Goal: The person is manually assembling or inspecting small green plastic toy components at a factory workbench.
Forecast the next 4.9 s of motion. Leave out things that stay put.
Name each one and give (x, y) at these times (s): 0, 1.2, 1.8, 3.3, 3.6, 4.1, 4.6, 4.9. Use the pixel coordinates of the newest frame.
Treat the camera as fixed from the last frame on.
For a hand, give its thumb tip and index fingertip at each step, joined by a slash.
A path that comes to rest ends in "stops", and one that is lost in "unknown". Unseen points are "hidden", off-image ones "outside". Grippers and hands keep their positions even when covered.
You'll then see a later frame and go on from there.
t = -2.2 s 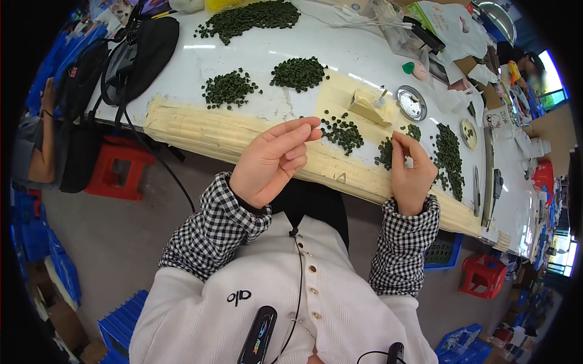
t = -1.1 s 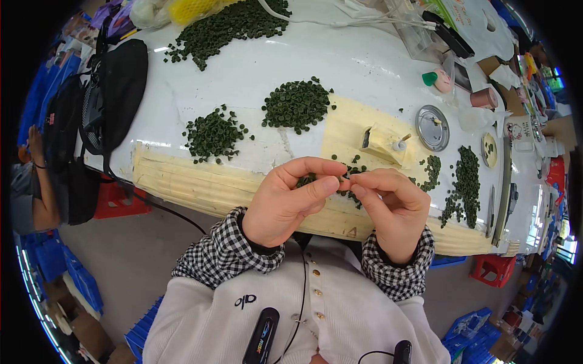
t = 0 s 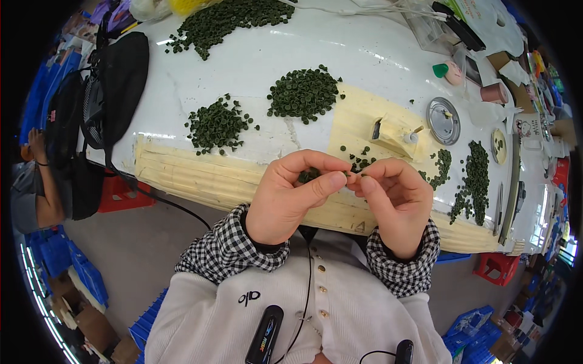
handful of small green plastic cones: (309, 175) (308, 178) (307, 179) (307, 189) stops
small green plastic piece: (362, 175) (350, 176) (347, 178) (348, 194) stops
left hand: (336, 178)/(343, 166) (337, 184)/(344, 169) (333, 179)/(343, 172) (336, 196)/(342, 195) (338, 193)/(343, 190) (337, 194)/(342, 188) (338, 197)/(341, 190) (339, 195)/(342, 193)
right hand: (363, 184)/(365, 173) (359, 180)/(364, 172) (355, 187)/(358, 174) (351, 200)/(358, 190) (357, 195)/(358, 184) stops

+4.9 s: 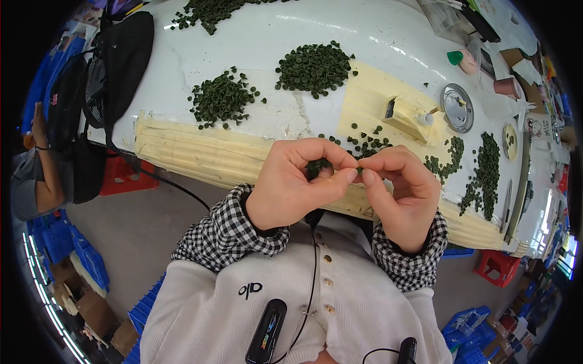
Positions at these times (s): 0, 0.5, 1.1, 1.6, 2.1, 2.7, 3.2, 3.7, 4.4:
handful of small green plastic cones: (317, 167) (311, 147) (306, 143) (312, 151) (309, 157) (304, 165) (313, 162) (321, 159) (325, 159)
small green plastic piece: hidden hidden hidden hidden hidden hidden (427, 173) (413, 171) hidden
left hand: (349, 175)/(352, 172) (351, 144)/(350, 141) (301, 115)/(331, 116) (309, 129)/(336, 122) (324, 148)/(343, 136) (301, 130)/(333, 147) (326, 143)/(347, 138) (341, 154)/(359, 152) (345, 161)/(363, 152)
right hand: (367, 175)/(366, 162) (437, 174)/(442, 173) (433, 166)/(436, 166) (453, 166)/(451, 144) (424, 178)/(430, 173) (428, 178)/(430, 171) (429, 183)/(431, 169) (415, 185)/(418, 174) (383, 179)/(383, 162)

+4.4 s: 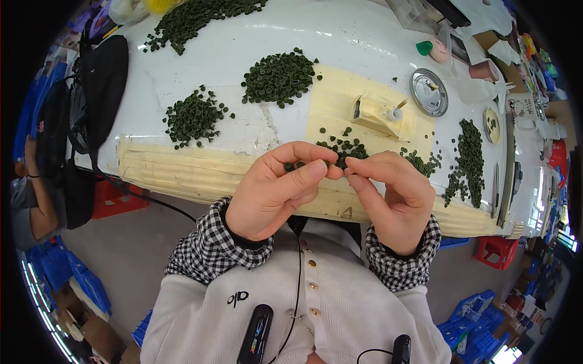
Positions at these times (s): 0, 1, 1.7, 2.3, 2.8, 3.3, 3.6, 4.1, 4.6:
handful of small green plastic cones: (293, 167) (296, 176) (299, 181) (294, 189) (293, 190) (293, 188) (295, 187) (296, 188) hidden
left hand: (314, 167)/(332, 156) (327, 172)/(335, 181) (332, 181)/(334, 188) (327, 193)/(338, 184) (325, 191)/(334, 190) (328, 191)/(335, 190) (326, 192)/(333, 189) (326, 194)/(331, 192) (315, 161)/(311, 159)
right hand: (355, 180)/(352, 164) (345, 179)/(344, 173) (346, 187)/(348, 180) (342, 192)/(346, 183) (346, 191)/(345, 183) (348, 188)/(344, 181) (349, 186)/(344, 178) (344, 189)/(342, 180) (404, 169)/(409, 166)

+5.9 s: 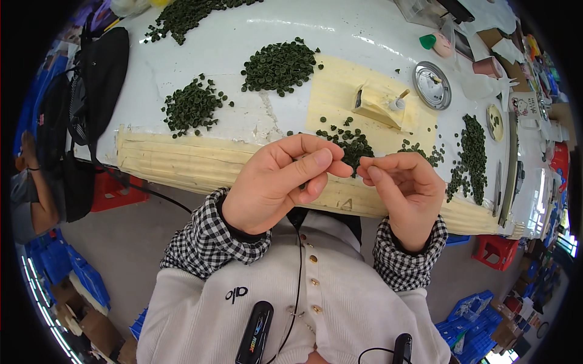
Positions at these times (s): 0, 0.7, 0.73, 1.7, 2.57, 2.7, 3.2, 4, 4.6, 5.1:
left hand: (319, 154)/(338, 154) (318, 157)/(337, 159) (318, 157)/(337, 159) (330, 171)/(339, 159) (325, 164)/(339, 164) (329, 170)/(343, 171) (337, 177)/(346, 173) (335, 185)/(339, 181) (332, 182)/(335, 179) (331, 177)/(334, 175)
right hand: (373, 174)/(375, 162) (366, 173)/(368, 162) (367, 173)/(368, 162) (359, 175)/(358, 161) (351, 181)/(353, 169) (352, 188)/(354, 175) (354, 182)/(360, 171) (355, 182)/(352, 170) (351, 181)/(352, 169) (354, 176)/(358, 159)

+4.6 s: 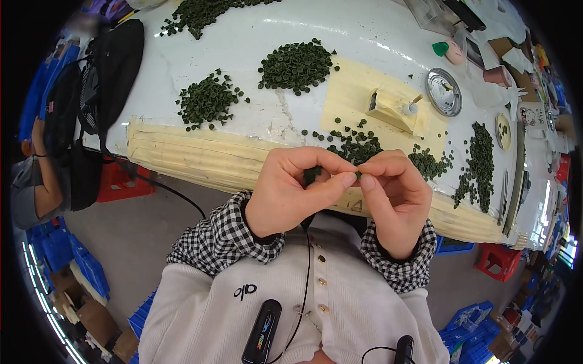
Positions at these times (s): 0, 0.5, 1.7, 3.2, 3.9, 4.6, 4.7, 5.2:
handful of small green plastic cones: (312, 174) (308, 169) hidden (311, 163) (315, 165) (321, 166) (322, 166) (326, 171)
small green plastic cone: hidden hidden hidden hidden (350, 164) (359, 165) (360, 165) (366, 172)
small green plastic disc: hidden hidden hidden hidden (420, 169) (408, 164) (416, 167) hidden
left hand: (344, 182)/(347, 179) (343, 178)/(346, 175) (311, 129)/(339, 130) (331, 167)/(339, 157) (340, 171)/(347, 154) (352, 171)/(360, 155) (354, 172)/(360, 156) (359, 177)/(363, 164)
right hand: (363, 182)/(365, 170) (366, 178)/(370, 160) (411, 180)/(416, 171) (425, 178)/(428, 170) (423, 175)/(425, 165) (409, 174)/(412, 163) (419, 175)/(421, 165) (397, 183)/(400, 172)

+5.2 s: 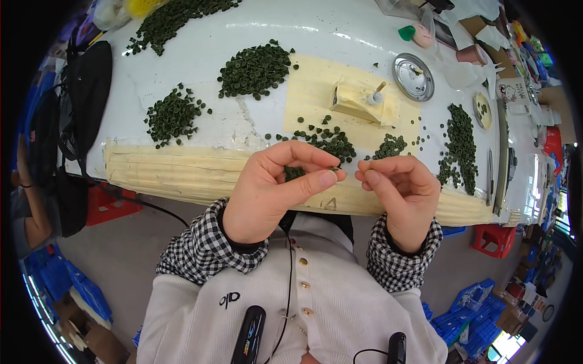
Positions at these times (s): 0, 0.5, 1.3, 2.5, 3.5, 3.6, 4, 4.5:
handful of small green plastic cones: (293, 173) (290, 171) (292, 170) (290, 179) (291, 182) (291, 182) (279, 172) (263, 157)
small green plastic cone: (334, 169) (331, 166) (335, 168) (337, 173) (336, 179) (336, 178) (325, 159) hidden
small green plastic disc: hidden hidden (345, 167) (339, 173) (337, 179) (337, 178) (325, 159) hidden
left hand: (327, 176)/(331, 162) (323, 171)/(327, 159) (326, 174)/(332, 161) (323, 181)/(328, 174) (322, 188)/(328, 181) (321, 188)/(327, 180) (310, 169)/(312, 161) (273, 129)/(287, 113)
right hand: (371, 177)/(372, 165) (349, 175)/(354, 162) (346, 174)/(354, 164) (343, 181)/(349, 171) (341, 184)/(346, 172) (341, 183)/(344, 170) (372, 164)/(379, 146) (377, 163)/(382, 156)

